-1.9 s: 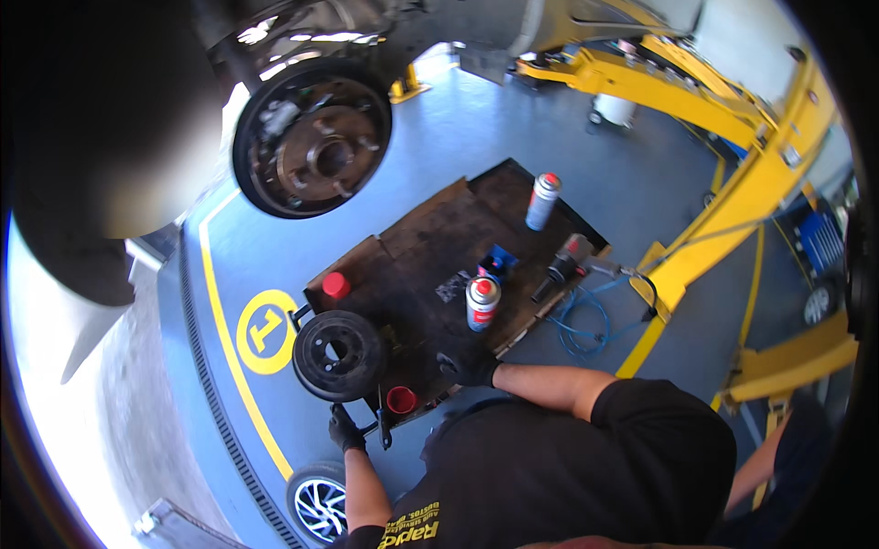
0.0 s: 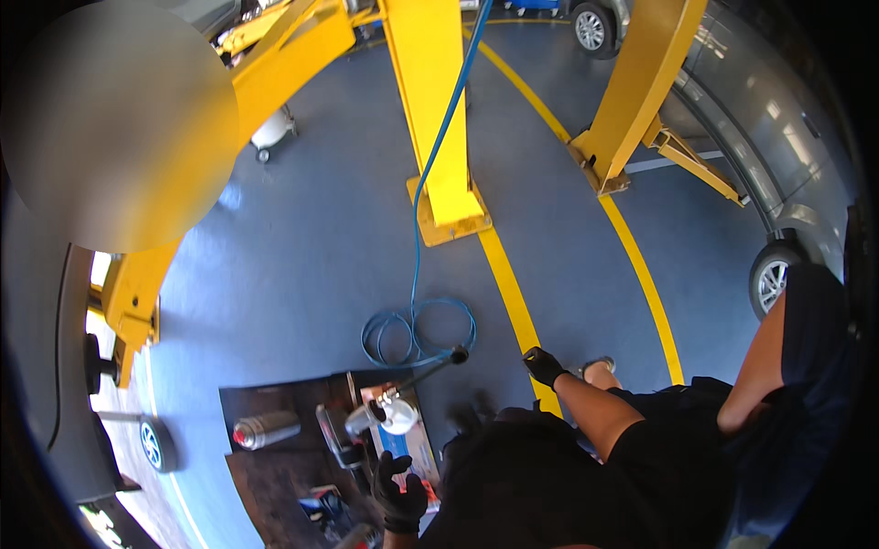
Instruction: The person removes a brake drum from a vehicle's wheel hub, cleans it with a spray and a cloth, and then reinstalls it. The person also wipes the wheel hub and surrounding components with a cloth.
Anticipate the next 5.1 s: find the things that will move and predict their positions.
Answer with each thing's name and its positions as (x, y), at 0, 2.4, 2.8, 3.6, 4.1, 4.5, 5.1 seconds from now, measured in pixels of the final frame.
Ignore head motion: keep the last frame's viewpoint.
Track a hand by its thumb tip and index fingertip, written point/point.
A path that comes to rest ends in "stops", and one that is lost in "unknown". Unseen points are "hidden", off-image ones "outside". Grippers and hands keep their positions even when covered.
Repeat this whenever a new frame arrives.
left hand: (411, 475)/(387, 453) outside outside outside outside outside outside
right hand: (520, 360)/(526, 357) (555, 33)/(557, 36) (552, 30)/(555, 33) (546, 5)/(547, 6) outside outside outside

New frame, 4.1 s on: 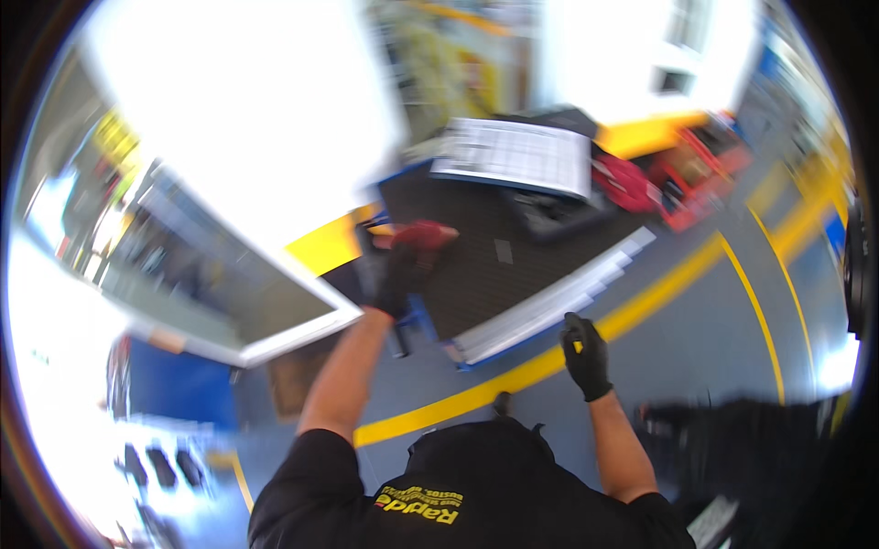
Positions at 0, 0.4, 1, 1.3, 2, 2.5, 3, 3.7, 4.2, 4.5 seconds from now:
red and tan cloth rag: (416, 236) (329, 470) outside hidden hidden hidden hidden hidden hidden hidden
left hand: (421, 242)/(427, 238) (326, 481)/(330, 476) outside unknown
right hand: (564, 344)/(569, 327) (364, 477)/(350, 475) outside unknown

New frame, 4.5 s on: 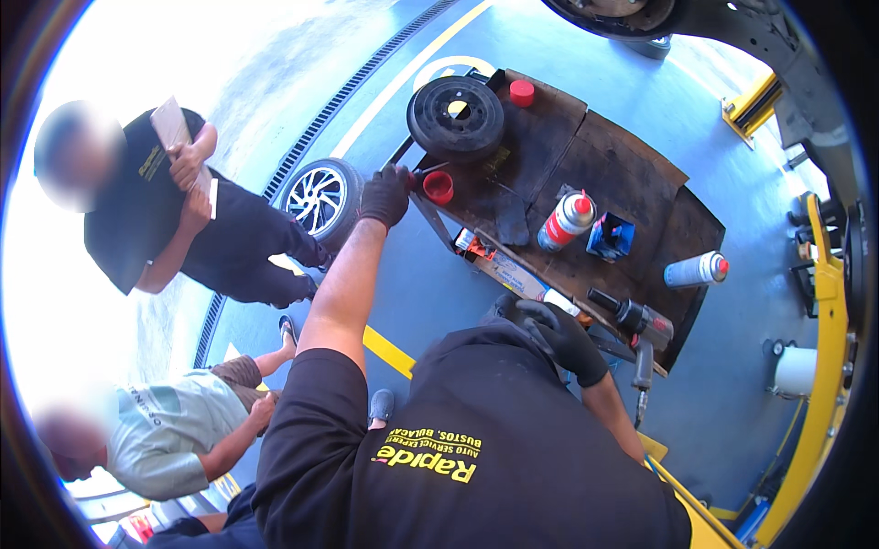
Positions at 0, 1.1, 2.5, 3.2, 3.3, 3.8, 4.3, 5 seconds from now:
red and tan cloth rag: (457, 257) outside outside outside outside outside outside outside
long screwdriver with blue and black handle: (416, 170) (665, 110) outside (702, 14) (698, 2) (685, 58) outside outside
left hand: (403, 185)/(401, 172) outside outside outside outside (702, 14)/(698, 10) outside outside
right hand: (530, 324)/(523, 306) (626, 132)/(650, 124) (703, 3)/outside (711, 55)/(708, 16) (707, 45)/(702, 7) (678, 98)/(689, 74) (696, 13)/outside outside

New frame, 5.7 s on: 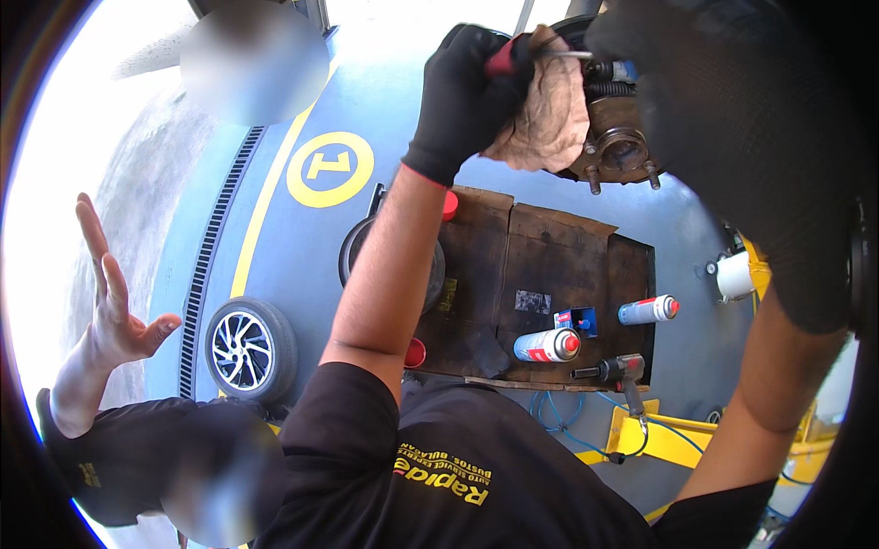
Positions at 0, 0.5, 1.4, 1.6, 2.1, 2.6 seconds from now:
red and tan cloth rag: (541, 110) (545, 180) (547, 188) (603, 192) (624, 182) (609, 185)
long screwdriver with blue and black handle: (580, 55) (540, 194) (561, 203) (611, 208) (631, 196) (607, 190)
left hand: (514, 67)/(498, 59) (513, 156)/(505, 157) (533, 173)/(522, 155) (580, 186)/(579, 170) (599, 183)/(600, 177) (578, 178)/(576, 165)
right hand: (701, 155)/(690, 103) (555, 261)/(552, 209) (577, 243)/(570, 205) (633, 249)/(623, 214) (658, 236)/(646, 214) (647, 225)/(633, 205)

